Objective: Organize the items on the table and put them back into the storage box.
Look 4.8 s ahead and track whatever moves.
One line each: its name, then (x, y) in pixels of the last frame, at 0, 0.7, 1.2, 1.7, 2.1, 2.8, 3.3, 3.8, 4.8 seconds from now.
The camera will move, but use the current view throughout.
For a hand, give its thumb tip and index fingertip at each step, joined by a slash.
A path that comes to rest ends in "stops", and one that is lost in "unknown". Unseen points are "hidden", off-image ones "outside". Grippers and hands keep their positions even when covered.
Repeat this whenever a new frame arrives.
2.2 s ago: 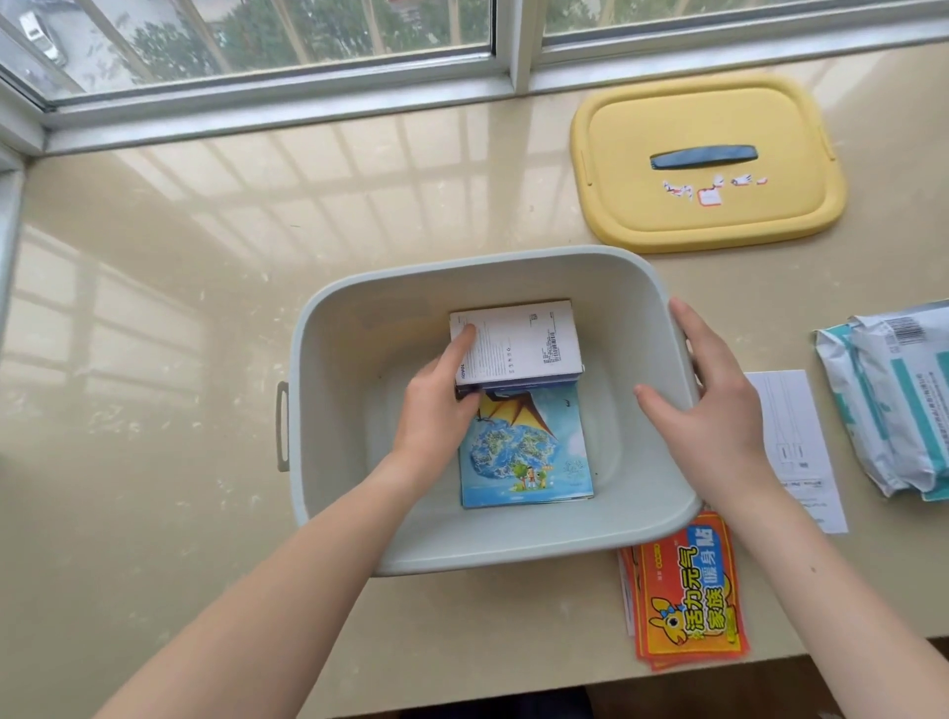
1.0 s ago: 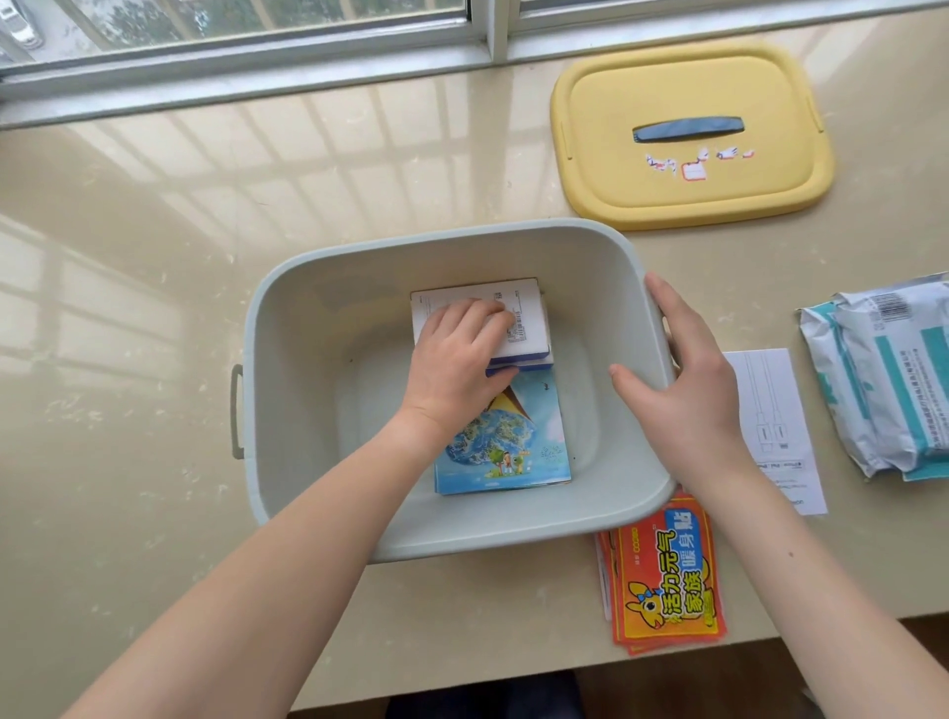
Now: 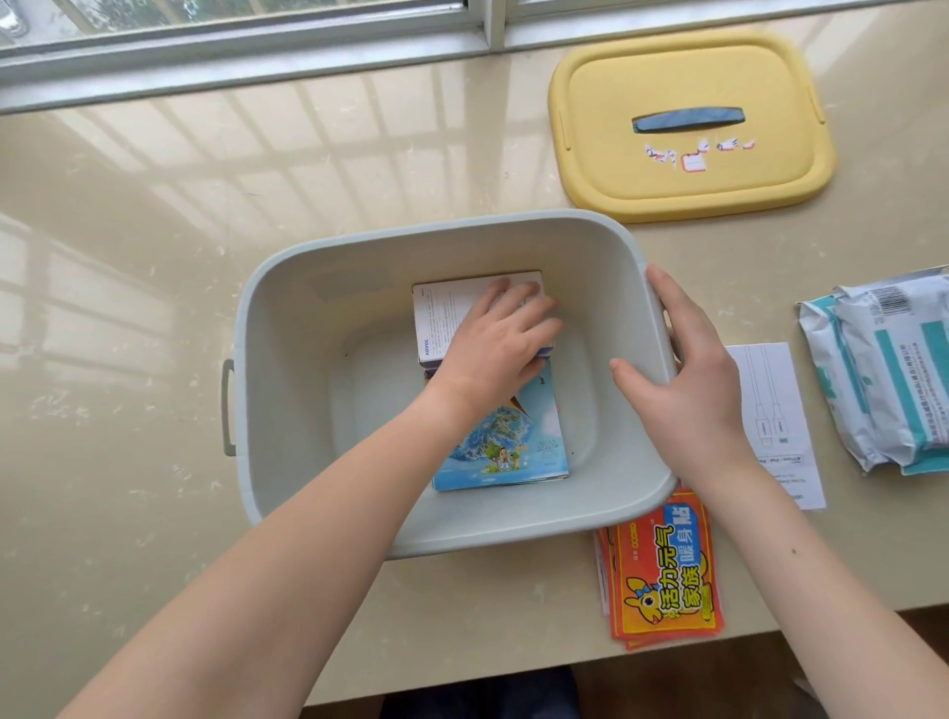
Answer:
long white boxes: (774, 424) (774, 424) (774, 424) (774, 424) (774, 424) (774, 424) (774, 424) (766, 422) (816, 423)
left hand: (529, 356)/(541, 329) (499, 361)/(487, 304) (463, 347)/(454, 300) (433, 646)/(439, 537) unknown
right hand: (619, 363)/(655, 269) (622, 362)/(655, 268) (644, 346)/(656, 291) (638, 631)/(643, 541) outside outside outside outside/(937, 333) (923, 401)/(946, 328)

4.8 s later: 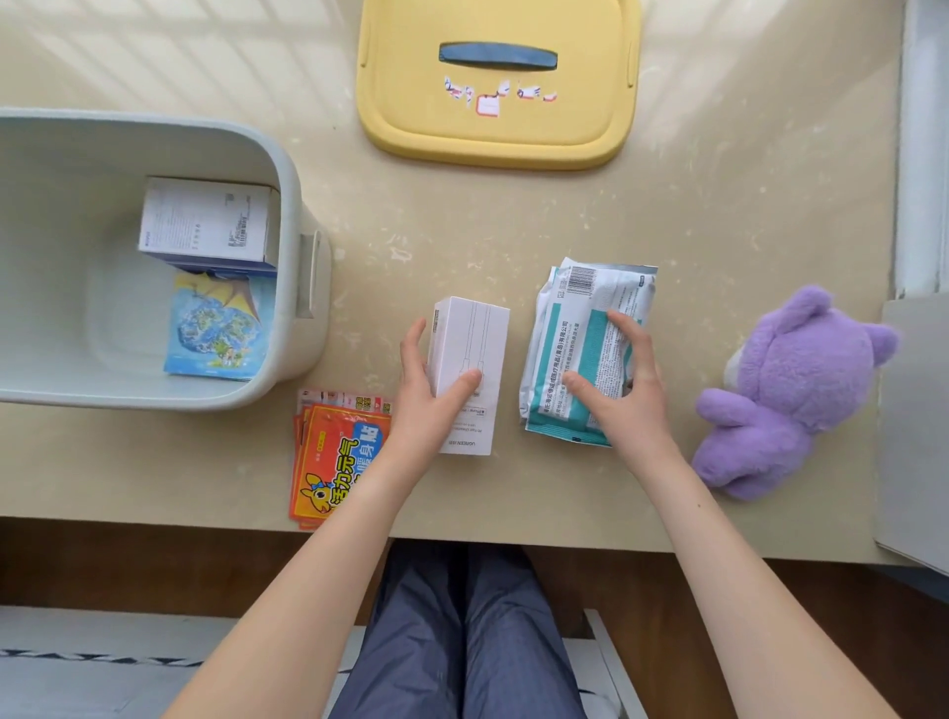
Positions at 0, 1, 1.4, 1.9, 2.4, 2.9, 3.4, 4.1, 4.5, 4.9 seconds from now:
long white boxes: (467, 375) (115, 546) outside outside outside outside (77, 267) (107, 260) (115, 256) (112, 251)
white and teal wet wipe packs: (587, 353) (607, 441) (186, 577) outside outside (175, 265) (225, 264) (196, 267) (212, 254) (225, 252)
left hand: (479, 370)/(425, 318) (102, 519)/outside outside outside outside outside (59, 245)/(36, 210) (136, 300)/(72, 263) (143, 299)/(76, 266) (138, 295)/(64, 262)
right hand: (566, 375)/(610, 314) (701, 539)/(752, 343) outside/(128, 494) outside outside (112, 296)/(171, 176) (172, 288)/(240, 187) (137, 295)/(208, 192) (149, 278)/(234, 179) (166, 276)/(245, 180)

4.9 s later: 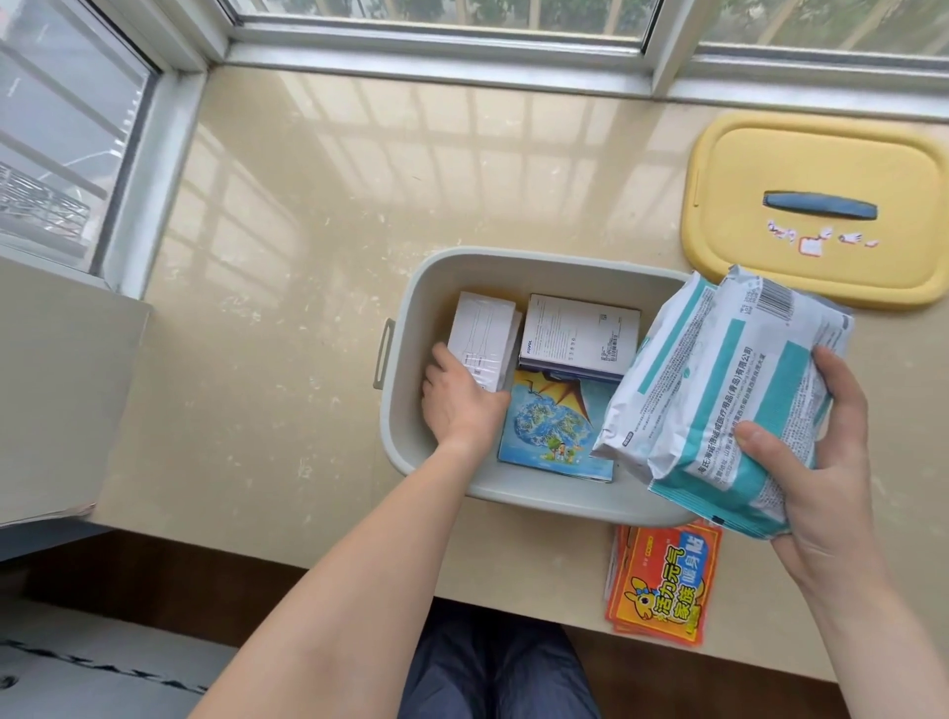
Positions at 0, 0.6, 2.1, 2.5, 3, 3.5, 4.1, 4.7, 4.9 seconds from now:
long white boxes: (480, 350) (480, 353) (467, 370) stops
white and teal wet wipe packs: (727, 397) (725, 392) (599, 375) (599, 397) (579, 429) (559, 422) (553, 444) stops
left hand: (504, 391)/(446, 357) (515, 386)/(446, 355) (431, 347)/(392, 291) (428, 346)/(392, 290) (426, 344)/(392, 290) (425, 345)/(397, 291) (405, 333)/(396, 293) stops
right hand: (745, 431)/(814, 355) (741, 427)/(806, 349) (604, 412)/(608, 322) (625, 434)/(564, 374) (599, 456)/(535, 409) (577, 424)/(572, 351) (562, 457)/(544, 413) (552, 457)/(529, 411) (545, 439)/(529, 403)

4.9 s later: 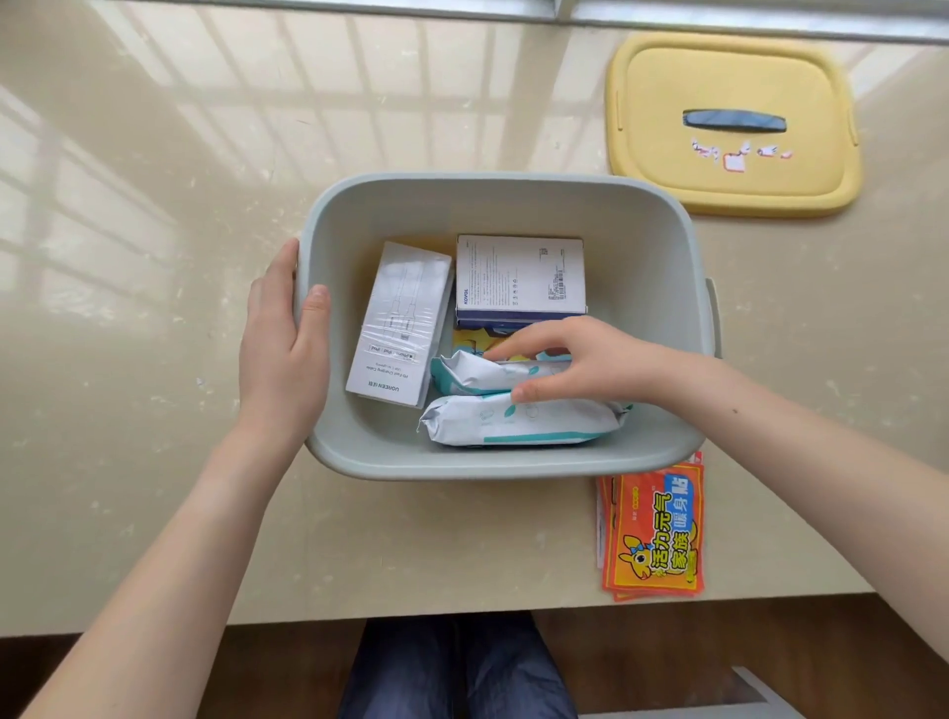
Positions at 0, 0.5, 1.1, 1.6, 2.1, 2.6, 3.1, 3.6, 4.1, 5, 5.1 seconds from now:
left hand: (312, 289)/(291, 239) (311, 288)/(291, 240) (312, 287)/(291, 237) (314, 287)/(292, 238) (315, 287)/(291, 238) (314, 289)/(293, 240) (315, 288)/(294, 239) (317, 288)/(293, 239) (433, 294)/(392, 227) (435, 332)/(386, 259) (439, 325)/(386, 259)
right hand: (509, 393)/(483, 357) (498, 389)/(477, 369) (507, 324)/(505, 335) (537, 427)/(501, 324) (526, 423)/(502, 329) (521, 372)/(497, 356) (517, 372)/(495, 367) (516, 365)/(498, 358) (518, 363)/(499, 366) (521, 369)/(500, 375) (523, 371)/(501, 375)

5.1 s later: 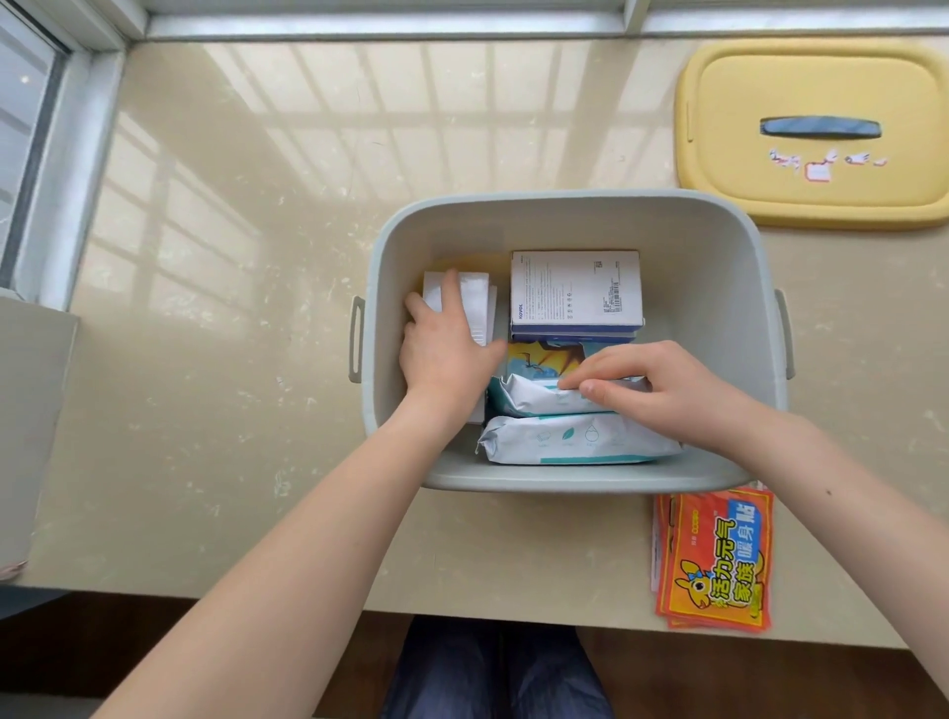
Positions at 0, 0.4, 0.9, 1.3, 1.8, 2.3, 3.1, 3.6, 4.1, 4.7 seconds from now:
white and teal wet wipe packs: (578, 420) (578, 419) (574, 415) (575, 395) stops
orange heat patch packets: (713, 559) (713, 559) (713, 559) (713, 559) (713, 559) (713, 559) (713, 559) (713, 547) (695, 537) (697, 544)
left hand: (499, 336)/(451, 272) (468, 323)/(471, 294) (428, 303)/(427, 254) (414, 335)/(386, 272) (398, 565)/(405, 414) outside/(440, 492) outside/(771, 600) (653, 511)/(630, 445) (625, 506)/(628, 448) (621, 500)/(625, 447)
right hand: (582, 385)/(560, 388) (582, 386)/(560, 388) (580, 386)/(559, 378) (610, 355)/(589, 335) outside/(943, 424) outside outside (754, 559)/(781, 501) (679, 543)/(741, 498) (700, 551)/(741, 500)

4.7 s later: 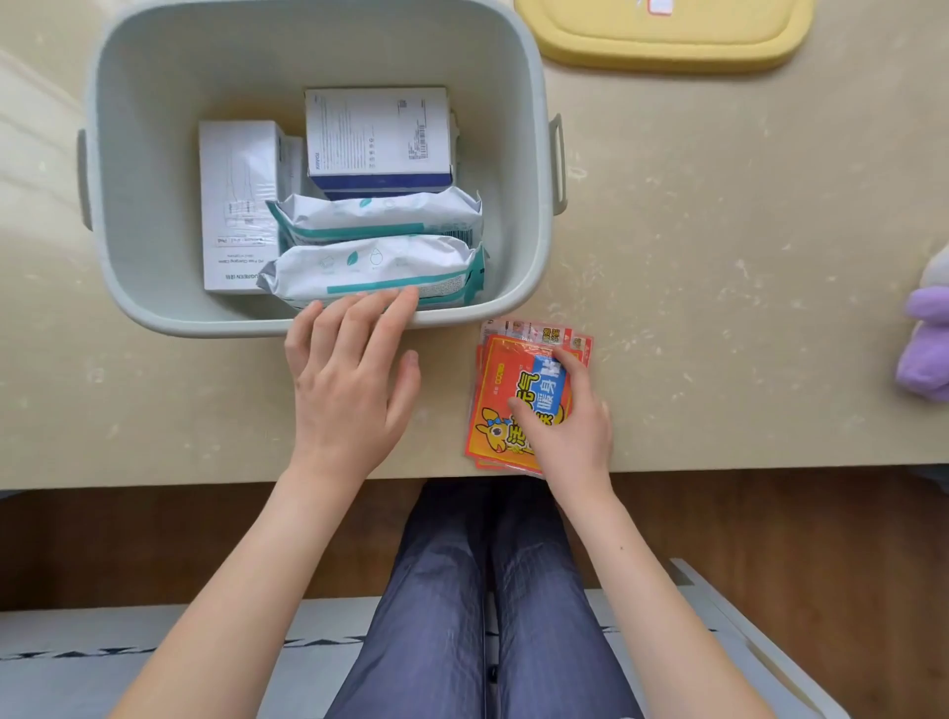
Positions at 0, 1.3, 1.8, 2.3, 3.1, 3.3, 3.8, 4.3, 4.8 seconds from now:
white and teal wet wipe packs: (375, 249) (375, 249) (375, 249) (375, 249) (393, 267) (400, 275) (395, 275) stops
orange heat patch packets: (525, 399) (765, 255) (487, 115) (496, 136) (424, 40) (385, 107) (398, 169) (397, 174) (398, 191)
left hand: (399, 341)/(399, 288) (254, 352)/(248, 266) (140, 189)/(157, 138) (327, 204)/(323, 140) (315, 254)/(335, 226) (314, 257)/(338, 239) (307, 245)/(319, 216) (302, 236)/(308, 215) (301, 237)/(310, 218)
right hand: (512, 399)/(553, 350) (806, 270)/(906, 112) (469, 112)/outside (481, 134)/(524, 35) (420, 58)/outside (404, 122)/(361, 31) (408, 176)/(341, 139) (401, 156)/(343, 101) (387, 156)/(364, 158)

